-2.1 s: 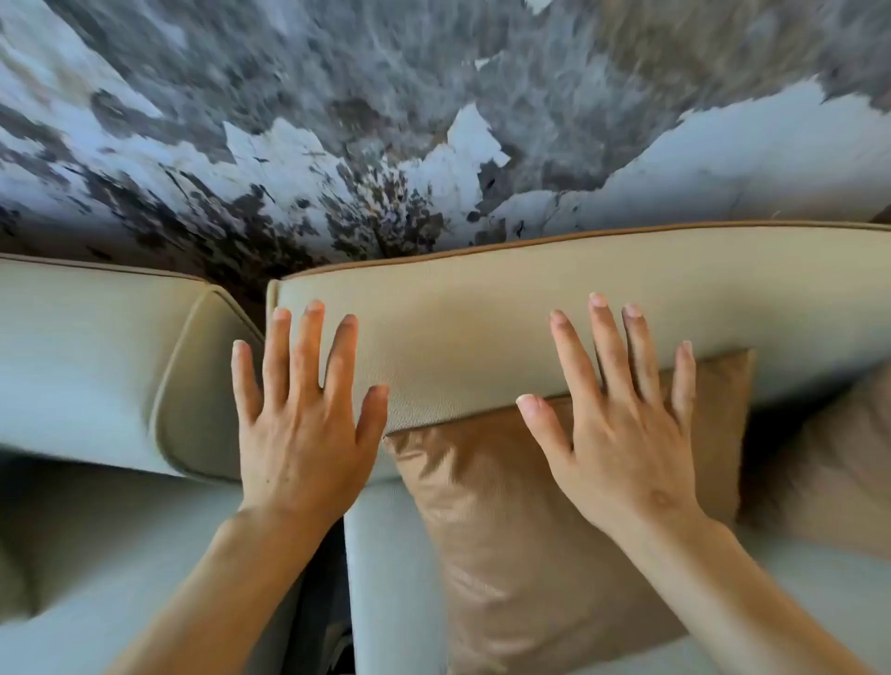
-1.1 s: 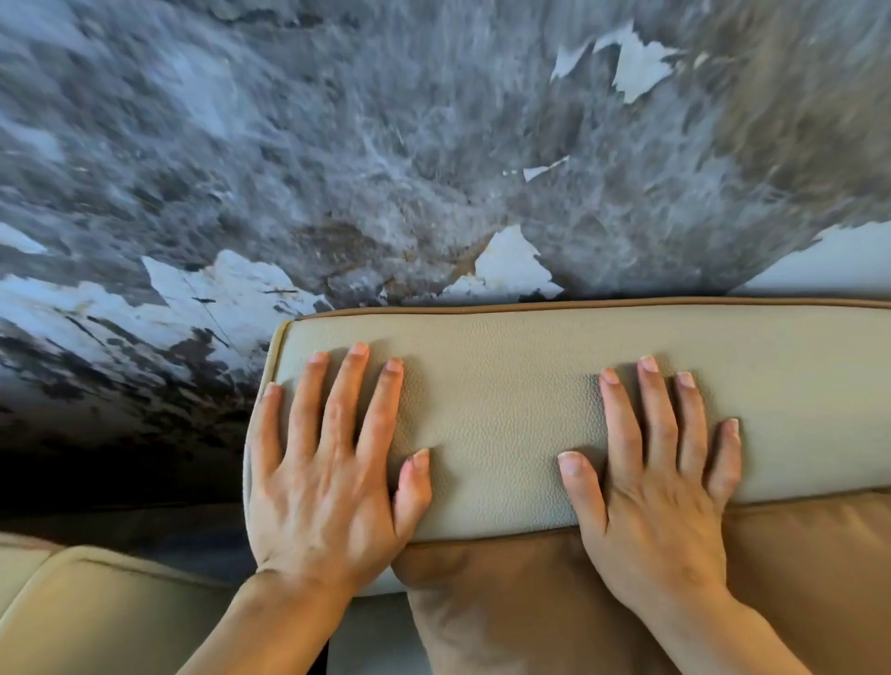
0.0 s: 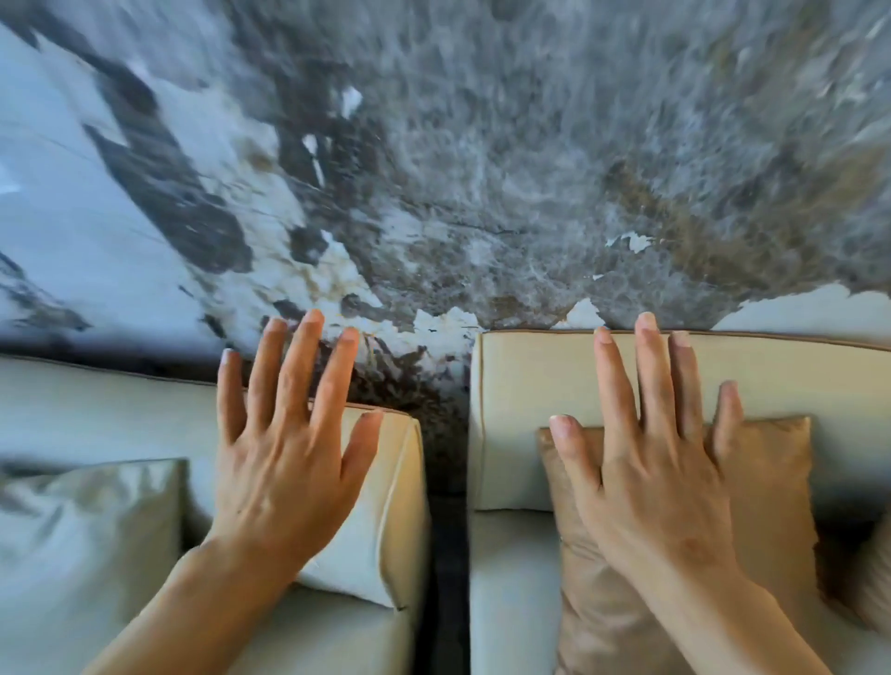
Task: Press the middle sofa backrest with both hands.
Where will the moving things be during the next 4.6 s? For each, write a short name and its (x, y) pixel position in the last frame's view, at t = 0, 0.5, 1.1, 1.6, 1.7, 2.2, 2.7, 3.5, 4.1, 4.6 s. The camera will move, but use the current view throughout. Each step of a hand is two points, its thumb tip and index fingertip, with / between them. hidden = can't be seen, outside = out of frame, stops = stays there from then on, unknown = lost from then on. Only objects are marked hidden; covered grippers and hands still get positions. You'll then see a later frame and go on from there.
cream sofa section with pale cushions: (195, 529) (195, 529) (195, 529) (195, 529) (195, 529) (246, 512) (277, 488) (303, 474) (51, 606) (51, 606)
left hand: (355, 411)/(326, 328) outside (46, 489)/(45, 428) (163, 458)/(162, 410) (176, 458)/(178, 414) (203, 444)/(205, 402) (226, 410)/(225, 375) (248, 374)/(242, 345) (227, 376)/(219, 336) (16, 326)/outside
right hand: (557, 411)/(606, 328) (171, 451)/(252, 337) (172, 500)/(235, 438) (265, 482)/(307, 437) (273, 480)/(313, 437) (286, 463)/(323, 423) (307, 424)/(339, 388) (328, 384)/(352, 350) (310, 377)/(337, 338) (139, 310)/(202, 240)

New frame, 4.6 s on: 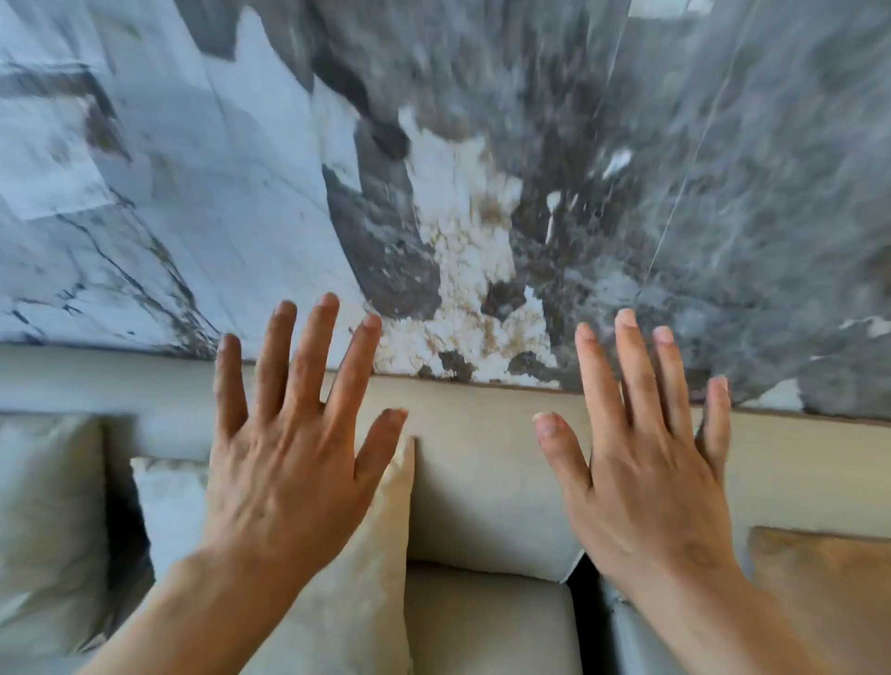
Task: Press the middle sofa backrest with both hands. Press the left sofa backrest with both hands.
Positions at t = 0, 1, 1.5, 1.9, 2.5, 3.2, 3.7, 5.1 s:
cream sofa section with pale cushions: (348, 550) (348, 550) (348, 550) (348, 550) (348, 550) (348, 550) (348, 550) (51, 439)

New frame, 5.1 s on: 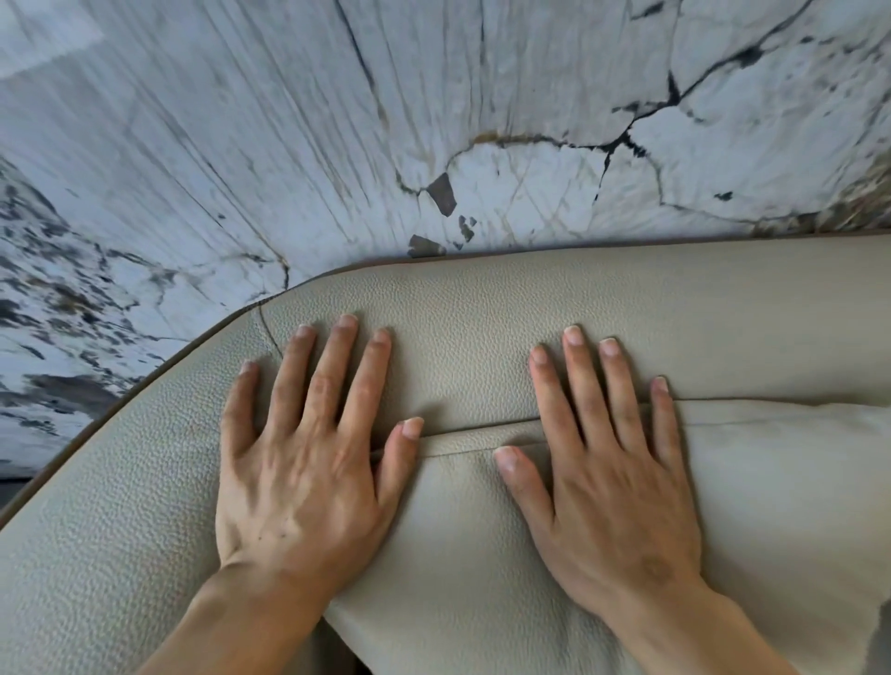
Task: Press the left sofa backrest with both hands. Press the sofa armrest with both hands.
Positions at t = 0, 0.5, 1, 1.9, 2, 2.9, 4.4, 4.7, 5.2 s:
cream sofa section with pale cushions: (557, 445) (666, 520) outside outside outside outside outside outside outside
left hand: (402, 417)/(366, 336) (398, 439)/(374, 354) unknown
right hand: (508, 438)/(541, 351) (521, 480)/(579, 367) unknown

